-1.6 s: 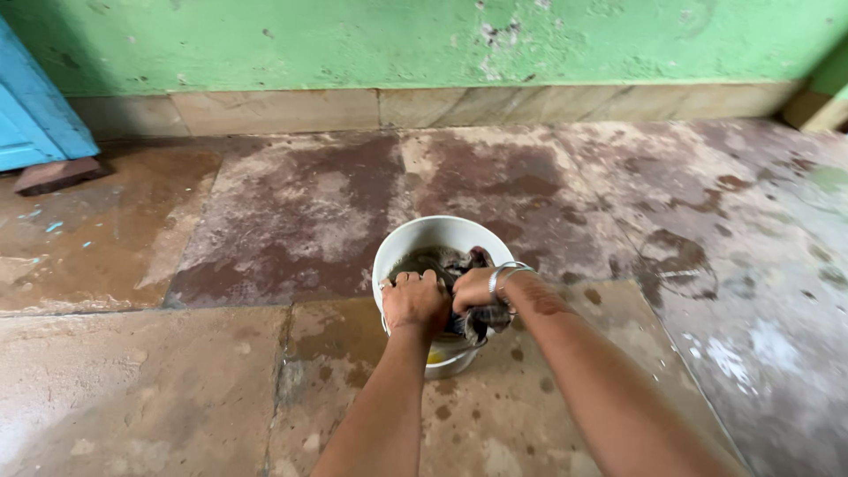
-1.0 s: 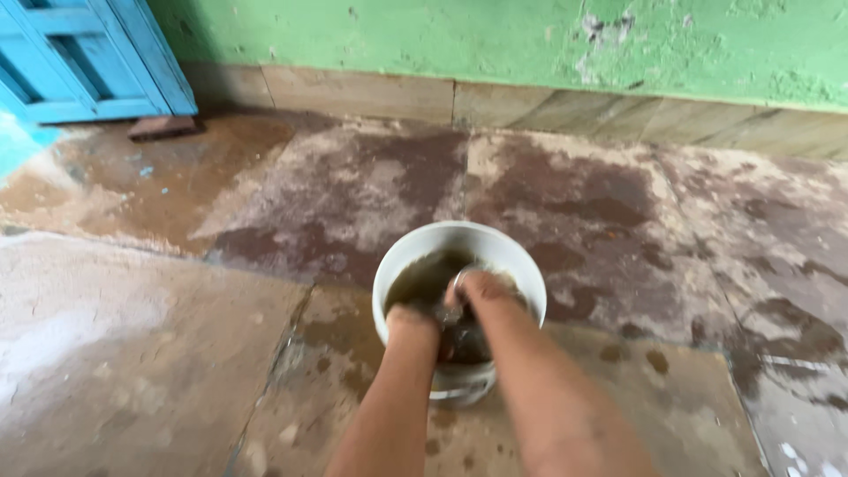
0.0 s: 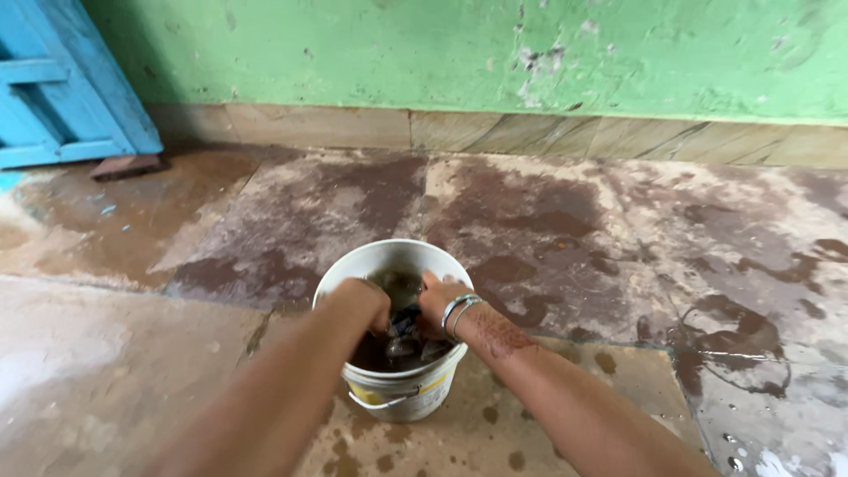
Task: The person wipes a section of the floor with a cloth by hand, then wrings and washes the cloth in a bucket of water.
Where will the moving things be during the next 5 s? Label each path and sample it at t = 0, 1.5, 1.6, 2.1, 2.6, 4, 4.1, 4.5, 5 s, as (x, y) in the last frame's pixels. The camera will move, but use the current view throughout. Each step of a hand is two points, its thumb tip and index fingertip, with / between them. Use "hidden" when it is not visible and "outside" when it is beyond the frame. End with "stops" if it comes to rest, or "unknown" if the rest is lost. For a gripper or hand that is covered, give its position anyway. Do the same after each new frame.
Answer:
right hand: (422, 326)/(424, 306) (402, 299)/(412, 303) (403, 305)/(413, 311) (387, 292)/(396, 289) (404, 309)/(408, 306) (415, 309)/(412, 304) (413, 298)/(409, 293) (393, 323)/(400, 310) (395, 311)/(397, 300)

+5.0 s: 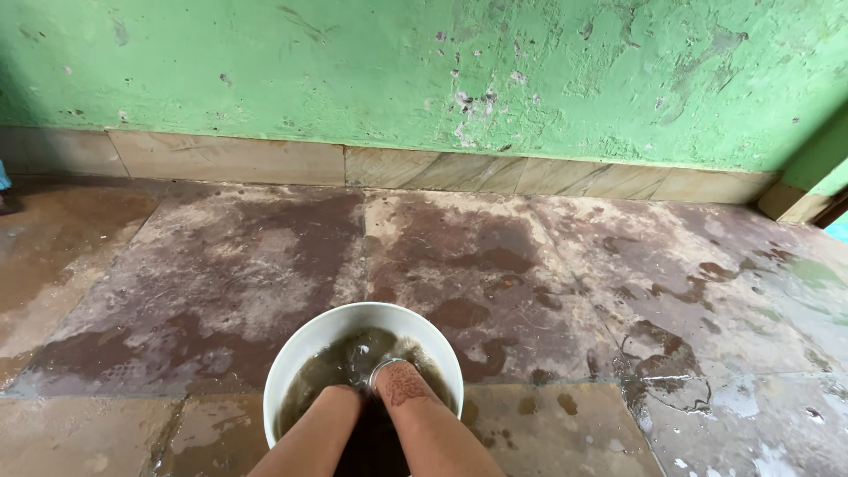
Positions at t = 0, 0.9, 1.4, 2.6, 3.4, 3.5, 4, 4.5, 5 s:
dark patterned cloth: (382, 407) (374, 410) (394, 412) (385, 427) (388, 399) (393, 398) (396, 424) (396, 414) (396, 402)
left hand: (372, 422)/(365, 394) (355, 413)/(354, 391) (377, 429)/(377, 412) (376, 428)/(376, 415) (372, 388)/(368, 368) (369, 386)/(365, 365) (391, 434)/(387, 415) (390, 431)/(382, 409) (376, 413)/(366, 389)
right hand: (364, 381)/(362, 366) (392, 389)/(387, 384) (390, 408)/(391, 390) (404, 398)/(407, 386) (398, 358)/(388, 359) (415, 348)/(400, 348) (401, 403)/(394, 390) (395, 378)/(389, 366) (416, 403)/(405, 384)

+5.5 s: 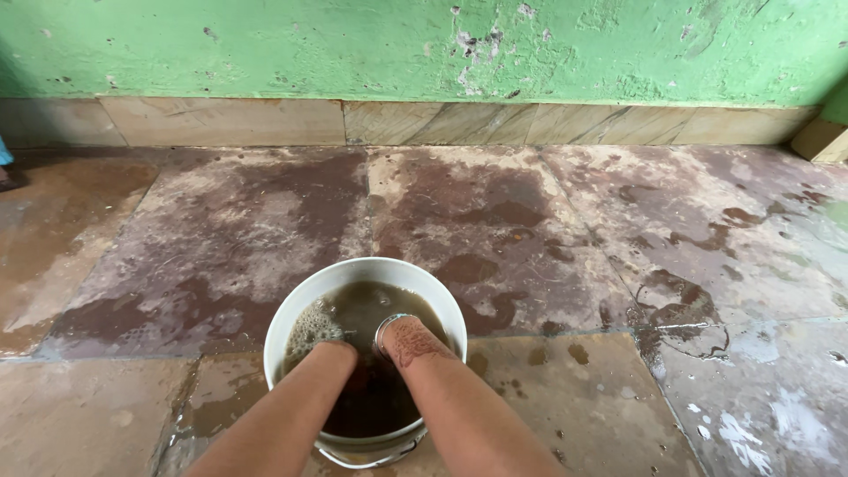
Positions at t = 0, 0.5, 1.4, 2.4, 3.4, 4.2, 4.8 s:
dark patterned cloth: (367, 340) (362, 318) hidden (366, 353) (381, 327) (389, 227) (405, 218)
left hand: (361, 404)/(357, 383) (353, 370)/(357, 343) (360, 387)/(358, 370) (341, 332)/(344, 324) (351, 272)/(361, 261) (350, 53)/(355, 59) (350, 34)/(331, 49)
right hand: (377, 347)/(373, 337) (388, 334)/(383, 326) (365, 335)/(364, 324) (395, 320)/(386, 313) (412, 244)/(417, 247) (414, 37)/(409, 39) (422, 18)/(420, 22)

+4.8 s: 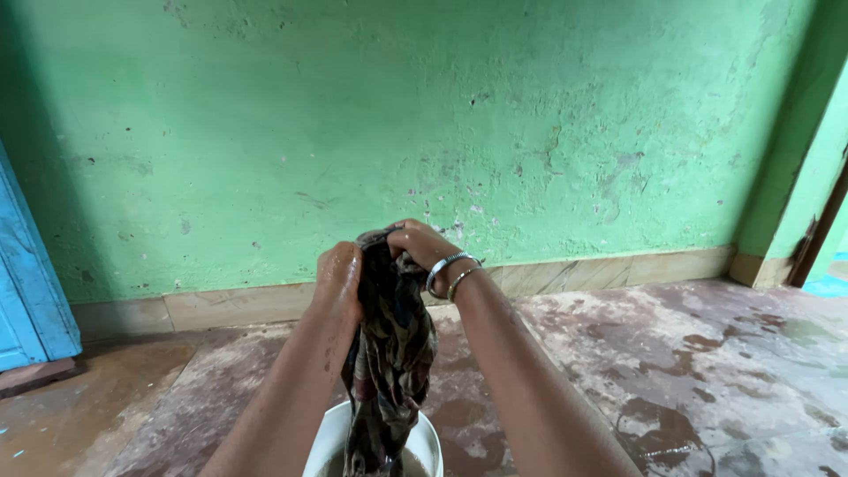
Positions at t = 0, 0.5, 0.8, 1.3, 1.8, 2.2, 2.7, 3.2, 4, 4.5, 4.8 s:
dark patterned cloth: (390, 347) (390, 366) (394, 450) outside outside outside outside (380, 370) outside outside (381, 469)
left hand: (358, 251)/(348, 259) (361, 275)/(359, 276) (375, 406)/(377, 397) outside outside/(361, 476) outside outside/(390, 463) (405, 464)/(406, 426) outside/(376, 459) outside (372, 443)/(380, 405)
right hand: (390, 245)/(391, 245) (391, 270)/(393, 277) (399, 382)/(409, 386) outside (394, 463)/(385, 466) outside outside (402, 309)/(402, 296) (397, 476)/(394, 461) outside outside/(386, 468)

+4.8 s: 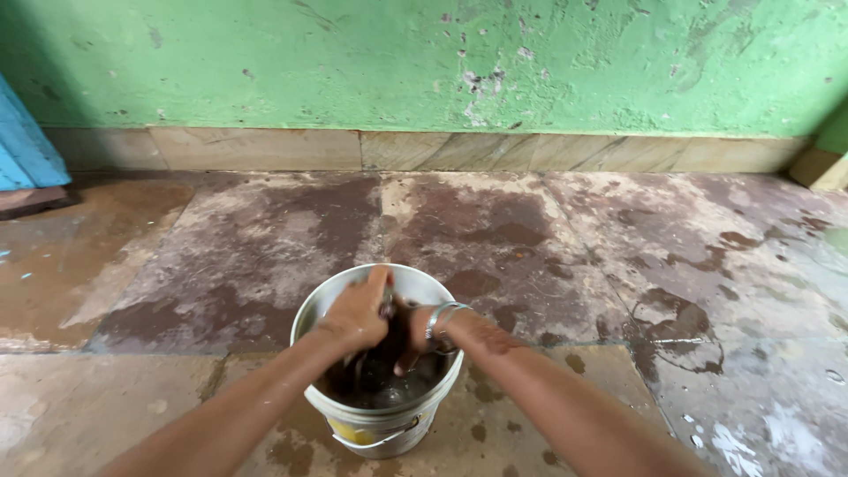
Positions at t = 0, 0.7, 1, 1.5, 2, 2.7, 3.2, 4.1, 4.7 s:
dark patterned cloth: (387, 342) (385, 284) (398, 321) (376, 295) (370, 235) (405, 291) (389, 261) (362, 242) (369, 265)
left hand: (379, 319)/(388, 281) (315, 245)/(281, 207) (364, 350)/(342, 306) (404, 311)/(396, 268) (372, 210)/(365, 196) (382, 312)/(386, 334) (403, 268)/(373, 215) (366, 234)/(315, 209) (304, 225)/(315, 219)
right hand: (405, 376)/(391, 337) (408, 278)/(413, 253) (417, 274)/(396, 196) (358, 260)/(348, 182) (391, 309)/(373, 261) (420, 262)/(408, 220) (372, 220)/(379, 174) (435, 241)/(374, 249) (413, 243)/(423, 227)

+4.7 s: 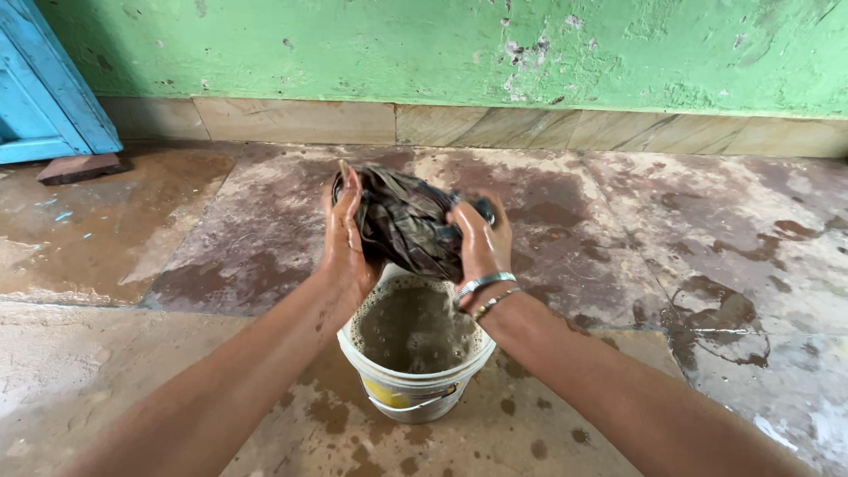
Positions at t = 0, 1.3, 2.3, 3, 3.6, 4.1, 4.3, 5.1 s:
dark patterned cloth: (408, 223) (397, 242) (408, 220) (438, 201) (421, 313) (420, 270) (423, 228) (413, 220)
left hand: (349, 177)/(356, 177) (383, 188)/(416, 224) (409, 186)/(364, 166) (450, 118)/(466, 119) (440, 228)/(429, 224) (435, 200)/(420, 200) (410, 136)/(399, 156) (374, 190)/(389, 195)
right hand: (454, 202)/(464, 188) (401, 293)/(399, 268) (405, 232)/(411, 210) (436, 204)/(408, 230) (386, 297)/(389, 281) (387, 283)/(436, 225) (436, 224)/(438, 209) (435, 200)/(447, 179)

